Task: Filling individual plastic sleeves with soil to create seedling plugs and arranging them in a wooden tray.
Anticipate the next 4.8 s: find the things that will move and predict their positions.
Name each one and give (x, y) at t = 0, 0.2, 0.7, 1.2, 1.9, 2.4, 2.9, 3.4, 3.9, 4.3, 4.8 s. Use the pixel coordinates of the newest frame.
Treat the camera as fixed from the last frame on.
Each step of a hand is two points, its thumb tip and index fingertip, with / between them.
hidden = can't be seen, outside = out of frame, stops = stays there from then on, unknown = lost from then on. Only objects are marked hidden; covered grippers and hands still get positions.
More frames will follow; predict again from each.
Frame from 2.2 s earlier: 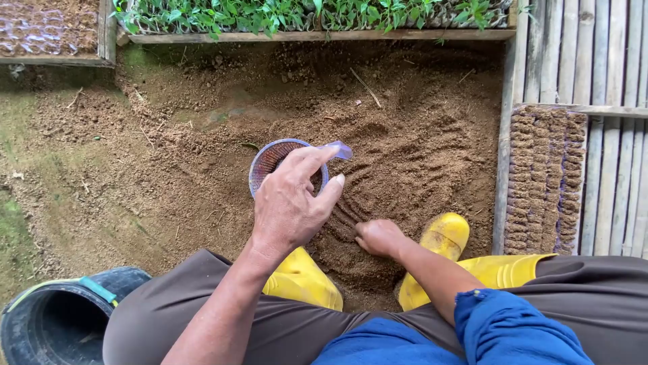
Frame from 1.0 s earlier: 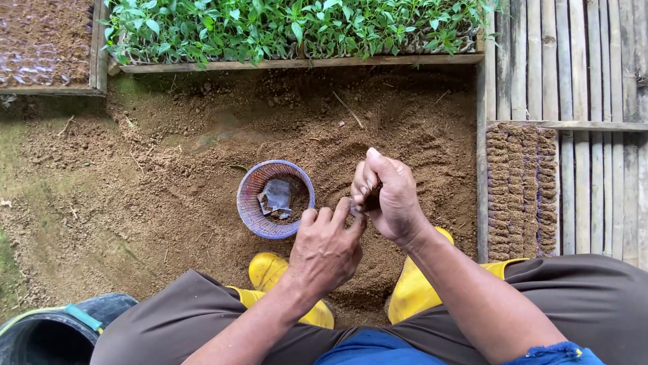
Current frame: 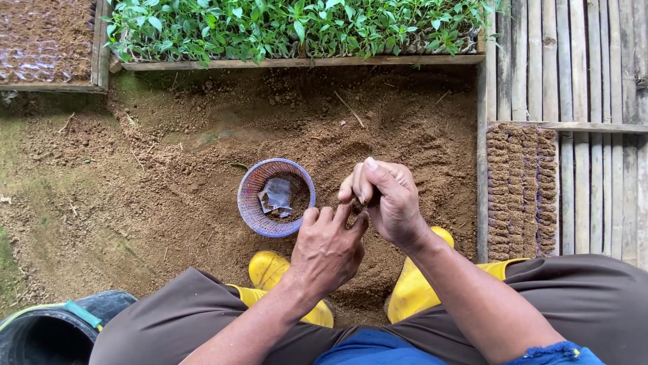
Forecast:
soil-filled plastic sleeve: (356, 208) (355, 209) (342, 205) (333, 191) (330, 190) (333, 188) (335, 196) (342, 199) (337, 199) (336, 198) (342, 199)
left hand: (354, 239)/(363, 219) (351, 238)/(361, 219) (343, 229)/(345, 209) (339, 218)/(341, 195) (339, 214)/(331, 179) (347, 201)/(344, 178) (344, 208)/(347, 190) (346, 211)/(352, 197) (347, 212)/(349, 189) (356, 210)/(353, 191) (357, 210)/(353, 191)
right hand: (367, 160)/(368, 199) (357, 165)/(343, 191) (360, 186)/(343, 198) (350, 199)/(327, 180) (330, 192)/(327, 187) (336, 197)/(327, 184) (332, 186)/(332, 178) (346, 166)/(345, 170) (364, 179)/(346, 194) (344, 196)/(345, 203) (350, 168)/(343, 160)

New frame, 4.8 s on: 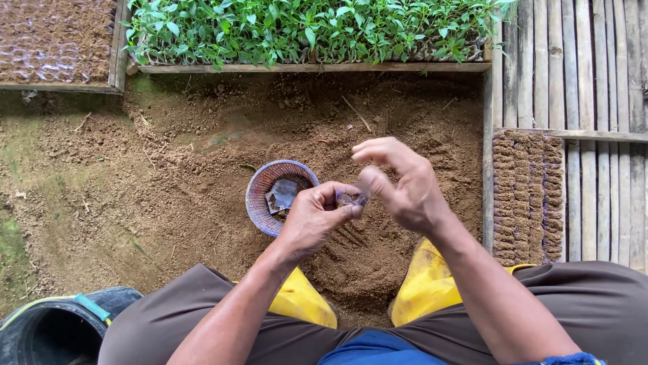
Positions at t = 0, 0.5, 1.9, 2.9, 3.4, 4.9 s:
soil-filled plastic sleeve: (350, 199) (322, 175) (361, 203) (367, 212) stops
left hand: (365, 210)/(361, 191) (332, 185)/(326, 166) (367, 216)/(368, 195) (375, 224)/(373, 199) (374, 226)/(374, 202) (377, 229)/(377, 205)
right hand: (360, 168)/(353, 160) (352, 262)/(346, 240) (423, 118)/(418, 159) (394, 134)/(395, 178) (392, 139)/(391, 183) (386, 148)/(391, 195)

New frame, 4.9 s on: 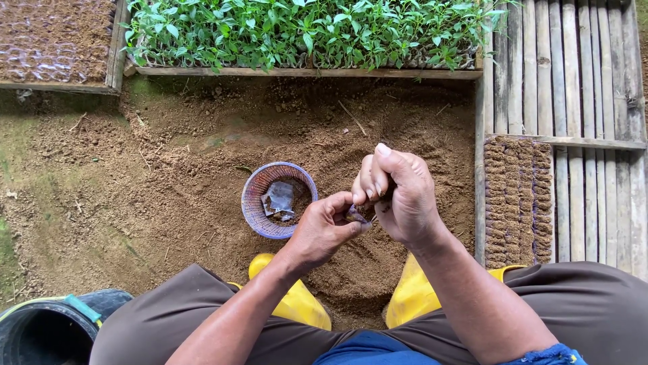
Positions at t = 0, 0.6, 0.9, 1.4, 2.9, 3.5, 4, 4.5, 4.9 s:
soil-filled plastic sleeve: (358, 214) (360, 212) (359, 213) (360, 213) (343, 200) (343, 197) (340, 193) (338, 197) (338, 199)
left hand: (370, 227)/(370, 204) (371, 228)/(371, 202) (369, 228)/(370, 203) (371, 228)/(369, 205) (355, 218)/(358, 192) (358, 211)/(354, 192) (355, 209)/(351, 184) (353, 213)/(350, 189) (351, 218)/(351, 197)
right hand: (379, 146)/(383, 192) (377, 151)/(383, 193) (376, 151)/(385, 194) (374, 154)/(384, 196) (355, 200)/(356, 214) (371, 175)/(362, 185) (363, 191)/(352, 198) (364, 199)/(343, 201) (359, 207)/(333, 205)

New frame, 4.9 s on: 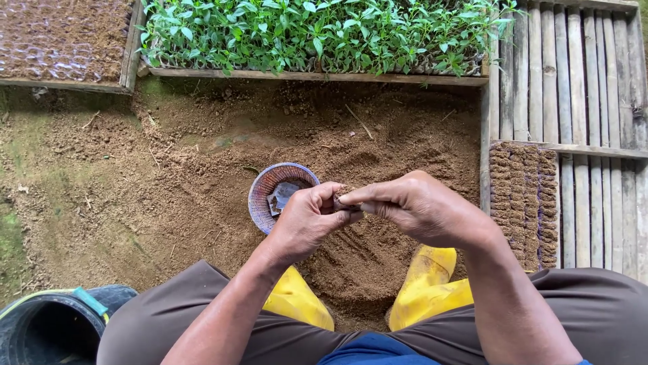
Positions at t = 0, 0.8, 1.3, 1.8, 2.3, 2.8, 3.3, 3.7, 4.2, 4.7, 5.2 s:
soil-filled plastic sleeve: (345, 199) (343, 196) (353, 208) (356, 214) (346, 201) (337, 201) (341, 202) (345, 207) (350, 206) (348, 203) (343, 200)
left hand: (358, 217)/(358, 197) (362, 216)/(359, 190) (366, 225)/(363, 202) (374, 228)/(375, 200) (357, 221)/(355, 203) (347, 217)/(350, 196) (357, 228)/(359, 184) (357, 221)/(351, 175) (354, 217)/(352, 178) stops
right hand: (368, 205)/(342, 202) (383, 192)/(360, 191) (393, 138)/(390, 183) (382, 162)/(375, 210) (379, 179)/(328, 177) (362, 209)/(320, 196) (378, 193)/(329, 173) (337, 219)/(340, 195) (338, 214)/(340, 200) (345, 211)/(344, 198) (353, 195)/(339, 168)

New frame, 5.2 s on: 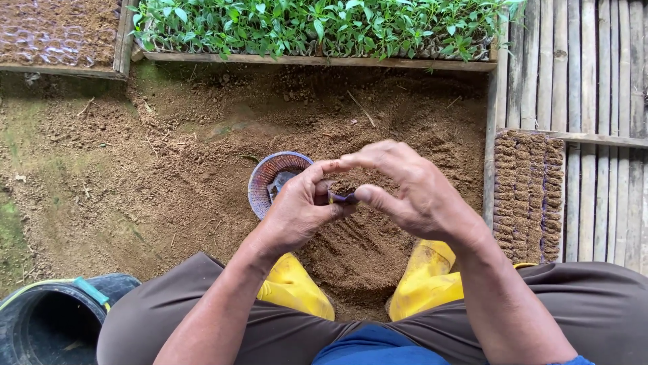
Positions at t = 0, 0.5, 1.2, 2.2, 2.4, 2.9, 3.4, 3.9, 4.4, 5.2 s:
soil-filled plastic sleeve: (344, 192) (344, 188) (337, 195) (346, 198) (338, 201) (334, 211) (622, 107) (629, 260) (564, 267) (560, 271)
left hand: (354, 210)/(350, 167) (353, 209)/(354, 179) (347, 213)/(354, 193) (347, 217)/(346, 165) (337, 223)/(346, 172) (345, 230)/(354, 181) (350, 221)/(347, 172) (338, 220)/(339, 179) (342, 231)/(341, 195) (349, 237)/(349, 201)
right hand: (354, 188)/(340, 159) (374, 182)/(331, 164) (363, 209)/(328, 191) (343, 210)/(347, 180) (343, 217)/(354, 200) (351, 206)/(354, 199) (625, 109)/(635, 102) (622, 257)/(627, 265) (569, 263)/(572, 267) (571, 271)/(557, 260)

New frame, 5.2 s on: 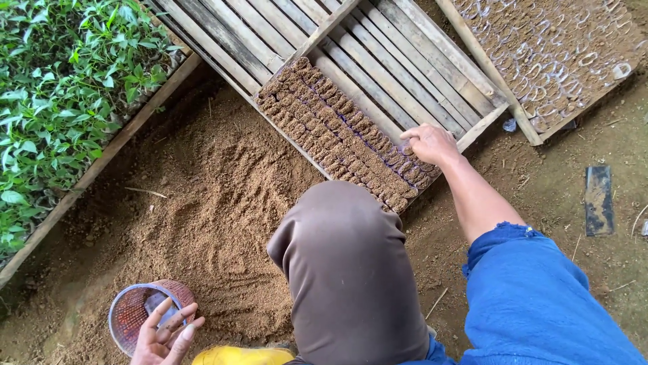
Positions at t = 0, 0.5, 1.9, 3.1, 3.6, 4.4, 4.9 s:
empty translucent plastic sleeve: hidden hidden hidden (148, 312) (123, 330) (124, 351) (136, 312)
left hand: (193, 333)/(171, 303) (193, 334)/(172, 303) (150, 328)/(156, 332) (142, 323)/(158, 327) (123, 352)/(119, 356) outside (132, 344)/(142, 340)
right hand: (412, 141)/(399, 140) (427, 151)/(397, 148) (140, 235)/(116, 211) (196, 243)/(179, 217) (191, 250)/(180, 222) (125, 343)/(133, 353) (138, 308)/(143, 319)

